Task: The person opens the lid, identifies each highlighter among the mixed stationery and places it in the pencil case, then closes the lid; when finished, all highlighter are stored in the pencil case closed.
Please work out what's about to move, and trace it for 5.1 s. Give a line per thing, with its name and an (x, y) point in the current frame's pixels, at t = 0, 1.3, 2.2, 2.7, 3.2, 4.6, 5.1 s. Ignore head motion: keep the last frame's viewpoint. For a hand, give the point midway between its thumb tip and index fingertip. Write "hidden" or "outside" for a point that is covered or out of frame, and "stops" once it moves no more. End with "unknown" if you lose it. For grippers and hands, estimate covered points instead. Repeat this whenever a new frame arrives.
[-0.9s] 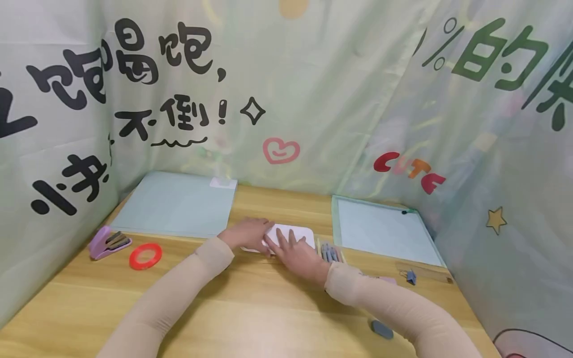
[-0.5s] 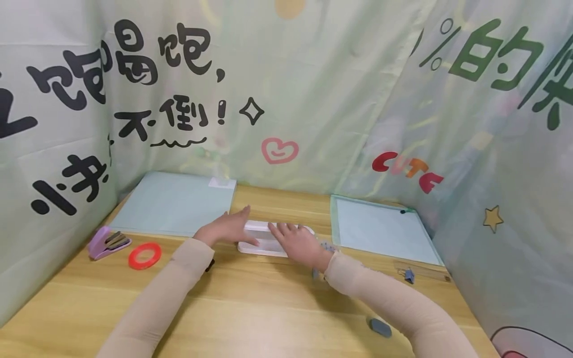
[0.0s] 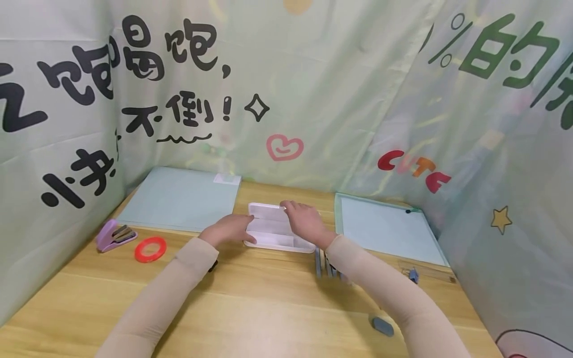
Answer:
lavender-gray highlighter: (318, 263) (318, 263) (315, 257) (315, 253) (311, 225) (281, 229) (283, 232)
right hand: (288, 209) (296, 202) (323, 260) (325, 259) (321, 235) (291, 231) (304, 233)

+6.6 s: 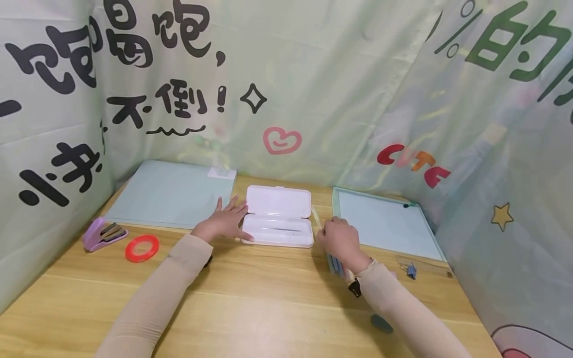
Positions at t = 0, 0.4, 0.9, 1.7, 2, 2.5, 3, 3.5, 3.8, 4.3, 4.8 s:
pale yellow highlighter: (319, 223) (289, 216) (281, 225) stops
gray-green highlighter: (323, 259) (323, 259) (323, 259) (323, 259) (317, 254) (318, 245) (304, 220) (280, 226) (280, 227) (285, 226) (285, 226)
right hand: (330, 237) (301, 221) (296, 227) (317, 231) (321, 246) (329, 248) (316, 226) (294, 224) (292, 227) (307, 231) (336, 243)

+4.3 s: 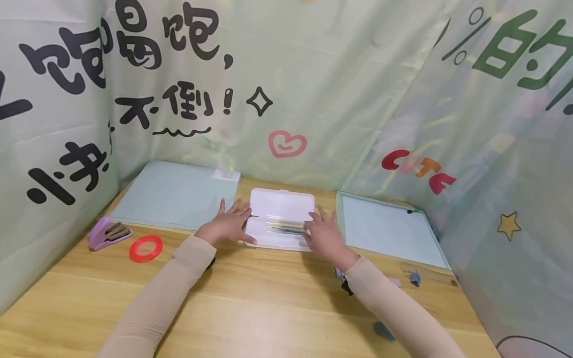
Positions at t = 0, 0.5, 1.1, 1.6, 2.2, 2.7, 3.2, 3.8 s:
blue highlighter: hidden (336, 261) (330, 253) (323, 237) (285, 227) stops
right hand: (311, 235) (340, 248) (338, 255) (335, 244) (299, 227) (296, 226) (317, 231) (345, 253)

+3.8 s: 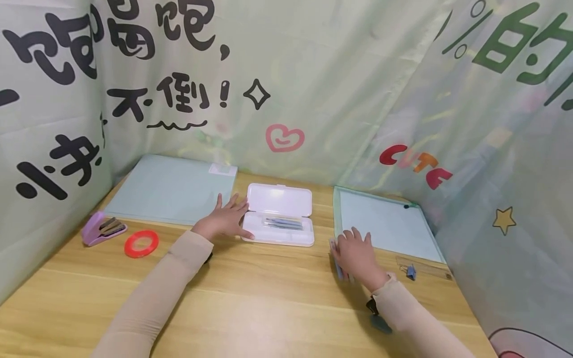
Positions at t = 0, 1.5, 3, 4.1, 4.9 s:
periwinkle highlighter: (338, 261) (280, 220) (285, 219) hidden hidden
coral pink highlighter: (346, 272) hidden (344, 257) (292, 219) (282, 219)
right hand: (343, 248) (291, 217) (350, 251) (309, 226) (295, 222)

